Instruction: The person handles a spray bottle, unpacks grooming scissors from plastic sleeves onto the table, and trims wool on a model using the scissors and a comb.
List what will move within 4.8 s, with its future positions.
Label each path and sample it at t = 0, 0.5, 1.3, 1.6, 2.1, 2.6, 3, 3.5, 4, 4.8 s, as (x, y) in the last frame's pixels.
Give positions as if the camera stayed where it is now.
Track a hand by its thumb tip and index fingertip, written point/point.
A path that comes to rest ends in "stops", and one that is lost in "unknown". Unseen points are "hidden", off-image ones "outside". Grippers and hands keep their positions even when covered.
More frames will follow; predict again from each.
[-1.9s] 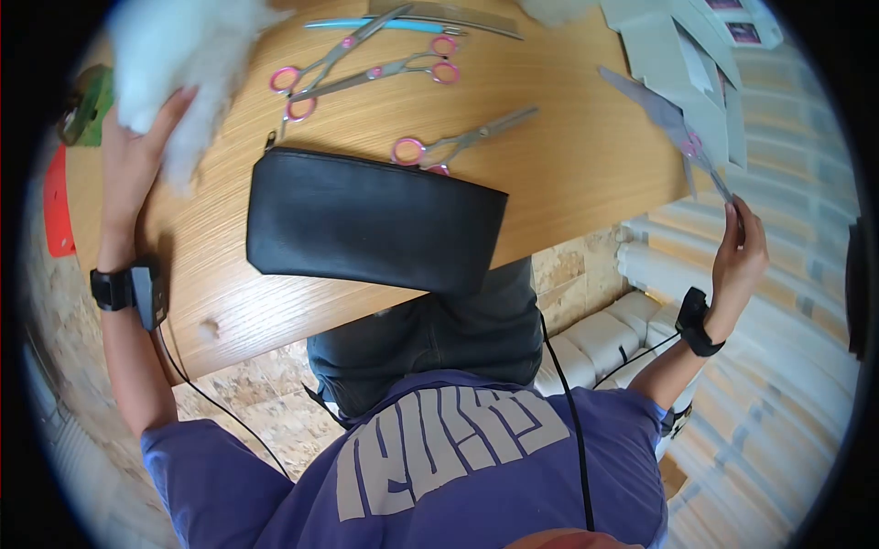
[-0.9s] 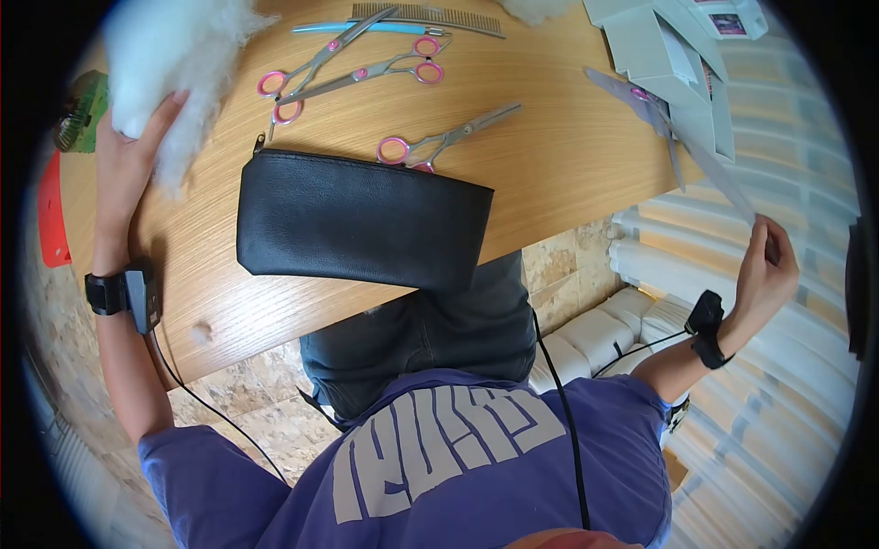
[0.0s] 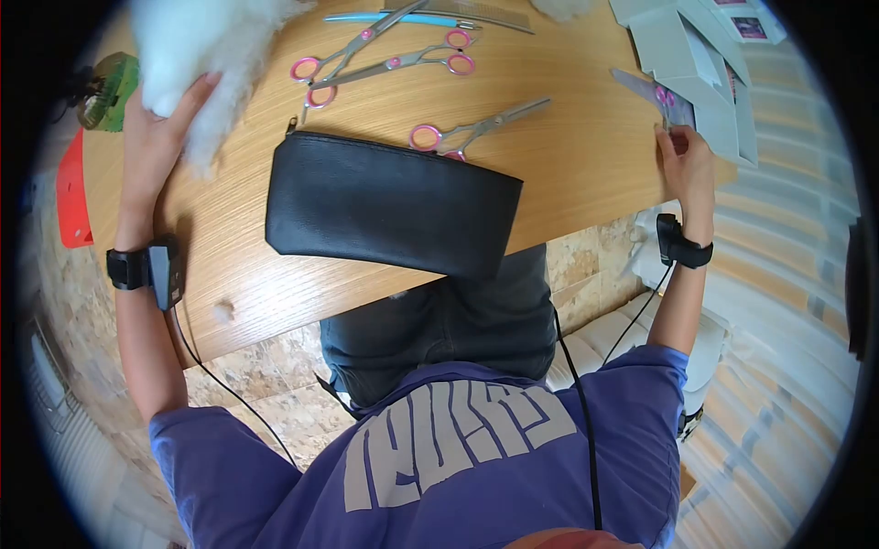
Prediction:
straight scissors with pink rings: (666, 117) (665, 103) (563, 104) (516, 89) (518, 83) (449, 94) stops
clear plastic sleeve: hidden hidden hidden hidden hidden hidden (622, 267) (622, 267) (622, 267) (658, 254)
left hand: (208, 81)/(200, 70) (208, 83)/(200, 72) (195, 80)/(178, 57) (206, 78)/(193, 59) (208, 79)/(197, 65) (203, 76)/(189, 54) (190, 87)/(149, 44) (121, 93)/(97, 75) (242, 78)/(214, 71) (182, 387)/(143, 416)
right hand: (665, 127)/(673, 132) (674, 131)/(670, 127) (593, 133)/(597, 121) (540, 104)/(549, 100) (557, 93)/(562, 86) (603, 173)/(608, 160) (583, 351)/(592, 346) (582, 297)/(586, 296) (601, 265)/(606, 266) (600, 259)/(607, 257)

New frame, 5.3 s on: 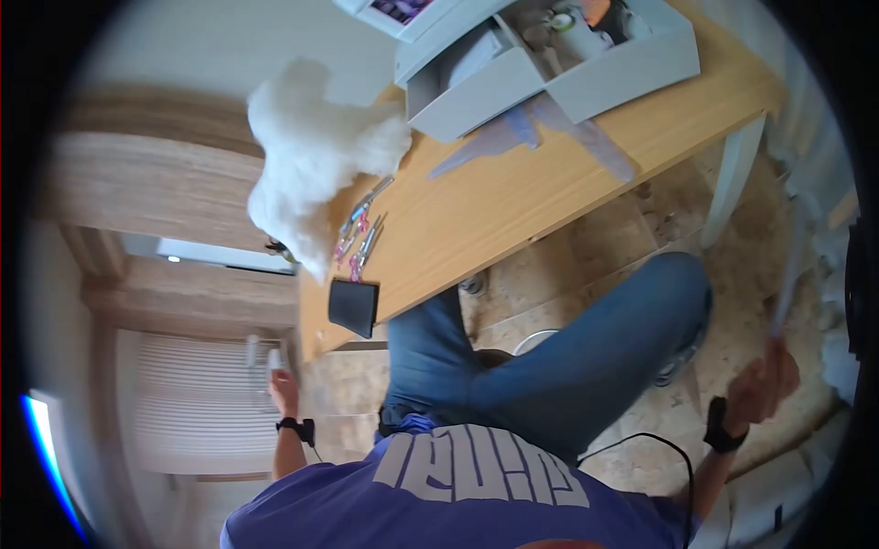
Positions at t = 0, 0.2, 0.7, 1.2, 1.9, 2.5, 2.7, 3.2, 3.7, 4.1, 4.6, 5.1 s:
thinning scissors with pink rings: (372, 247) (372, 247) (372, 247) (372, 247) (372, 247) (372, 247) (372, 247) (372, 247) (373, 266) (349, 234) (350, 209) (336, 230)
clear plastic sleeve: (788, 274) (587, 229) (508, 139) (512, 131) stops
left hand: (284, 371)/(284, 372) (297, 353)/(295, 351) (283, 299)/(281, 297) (309, 257)/(310, 248) (318, 254)/(319, 252) (322, 251)/(325, 251) (322, 251)/(325, 249) (322, 251)/(323, 252) (319, 252)/(320, 254) (315, 254)/(317, 256) (313, 266)/(312, 264) (312, 251)/(312, 248)
right hand: (764, 357)/(777, 340) (616, 340)/(603, 316) (508, 208)/(494, 191) (372, 252)/(359, 246) (342, 141)/(347, 128) (385, 184)/(375, 183) (361, 221)/(348, 221) (345, 181)/(346, 185) (348, 271)/(343, 264) (321, 247)/(317, 242) (315, 206)/(317, 208) (307, 229)/(310, 231)

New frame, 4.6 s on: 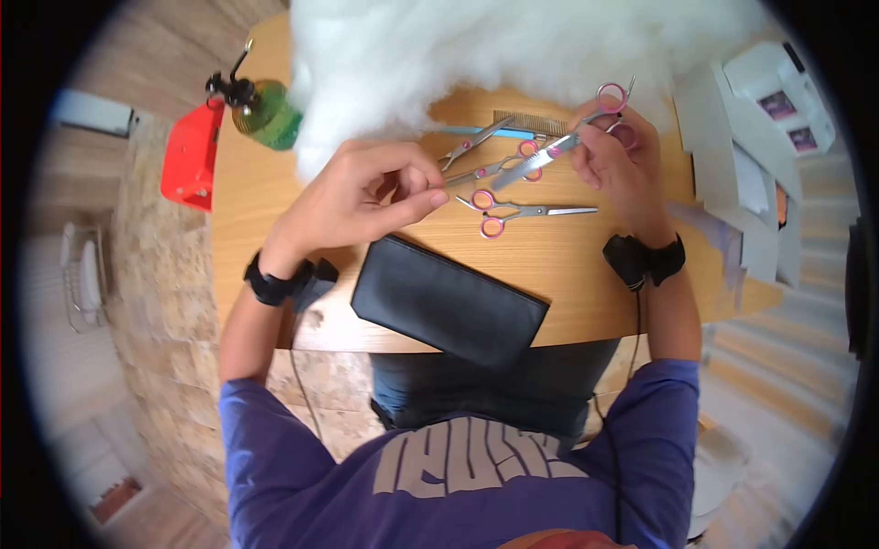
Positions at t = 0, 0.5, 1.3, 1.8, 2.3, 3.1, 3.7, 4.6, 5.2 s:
thinning scissors with pink rings: (560, 147) (500, 152) (464, 187) (533, 90) (540, 95) (538, 87) (540, 89) (552, 90) (553, 86)
left hand: (431, 205)/(429, 198) (439, 166)/(434, 158) (418, 171)/(417, 151) (367, 113)/(329, 78) (354, 126)/(344, 103) (360, 124)/(354, 94) (360, 123)/(355, 96) (364, 125)/(352, 88) (364, 124)/(352, 88)
right hand: (583, 126)/(576, 127) (551, 157)/(544, 161) (524, 215)/(535, 199) (569, 133)/(610, 109) (581, 132)/(597, 94) (565, 122)/(586, 101) (574, 118)/(587, 104) (570, 130)/(583, 105) (575, 121)/(586, 110)

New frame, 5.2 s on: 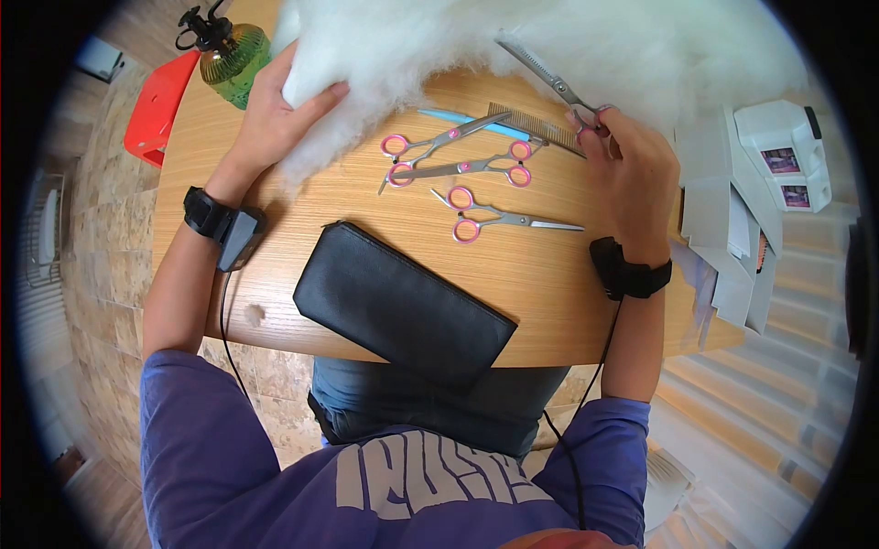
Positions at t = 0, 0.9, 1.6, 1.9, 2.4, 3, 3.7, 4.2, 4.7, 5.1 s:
thinning scissors with pink rings: (562, 89) (549, 88) (544, 89) (535, 97) (471, 162) (493, 132) (490, 89) (464, 81) (459, 78) (456, 81)
left hand: (342, 90)/(339, 47) (341, 90)/(340, 48) (336, 87)/(337, 56) (340, 90)/(340, 53) (319, 89)/(319, 65) (320, 91)/(319, 65) (340, 90)/(333, 31) (348, 88)/(344, 32) stops
right hand: (581, 131)/(597, 121) (561, 137)/(586, 125) (566, 140)/(582, 129) (555, 147)/(579, 127) (527, 175)/(541, 157) (541, 152)/(564, 132) (538, 103)/(550, 78) (513, 97)/(521, 66) (510, 102)/(520, 79) (512, 102)/(520, 88)

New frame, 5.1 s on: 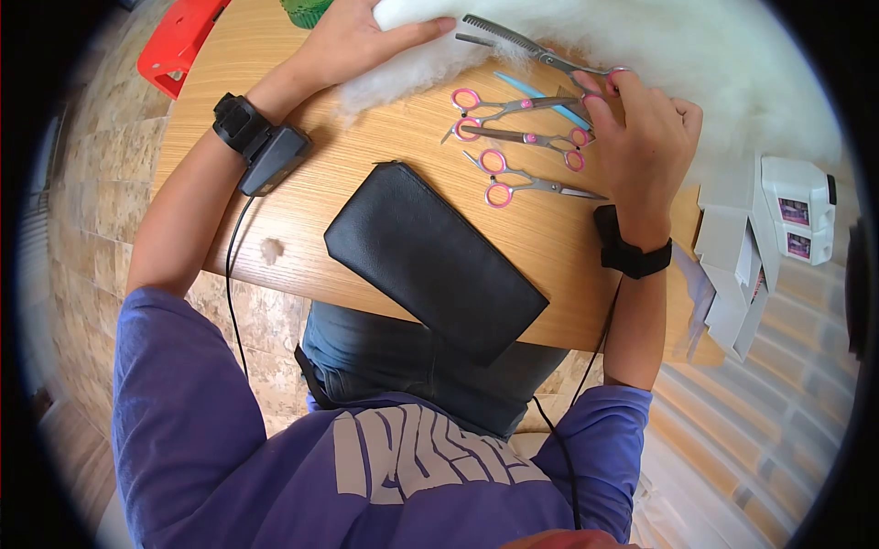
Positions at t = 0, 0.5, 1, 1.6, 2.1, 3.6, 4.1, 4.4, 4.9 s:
thinning scissors with pink rings: (545, 56) (547, 60) (551, 63) (556, 68) (557, 70) (544, 63) (547, 69) (553, 65) (527, 57)
right hand: (591, 91)/(606, 83) (592, 95)/(606, 86) (598, 97)/(608, 89) (595, 106)/(610, 97) (587, 114)/(611, 92) (582, 114)/(599, 108) (577, 117)/(598, 100) (573, 113)/(596, 107) (557, 105)/(581, 84)

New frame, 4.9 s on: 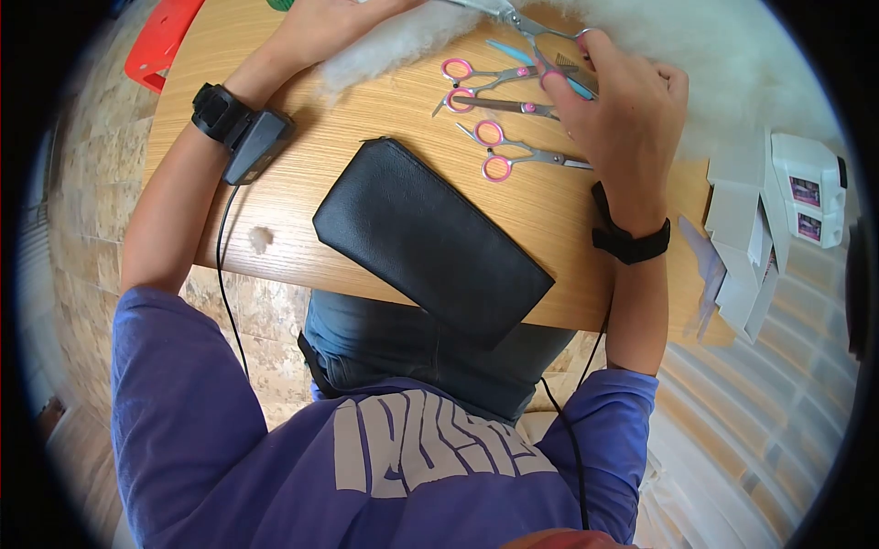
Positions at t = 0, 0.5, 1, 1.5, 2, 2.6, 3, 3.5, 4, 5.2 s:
thinning scissors with pink rings: (519, 22) (508, 23) (505, 42) (469, 122) (499, 95) (527, 90) (547, 77) (559, 76) (575, 68) (635, 29)
left hand: outside outside outside outside outside outside (533, 79)/outside (507, 69)/(526, 53) (494, 14)/(506, 14) unknown
right hand: (555, 72)/(579, 48) (552, 67)/(567, 48) (543, 86)/(568, 60) (531, 116)/(560, 89) (551, 108)/(583, 86) (576, 113)/(616, 87) (603, 117)/(637, 88) (611, 118)/(648, 101) (623, 113)/(656, 98) (659, 96)/(694, 91)

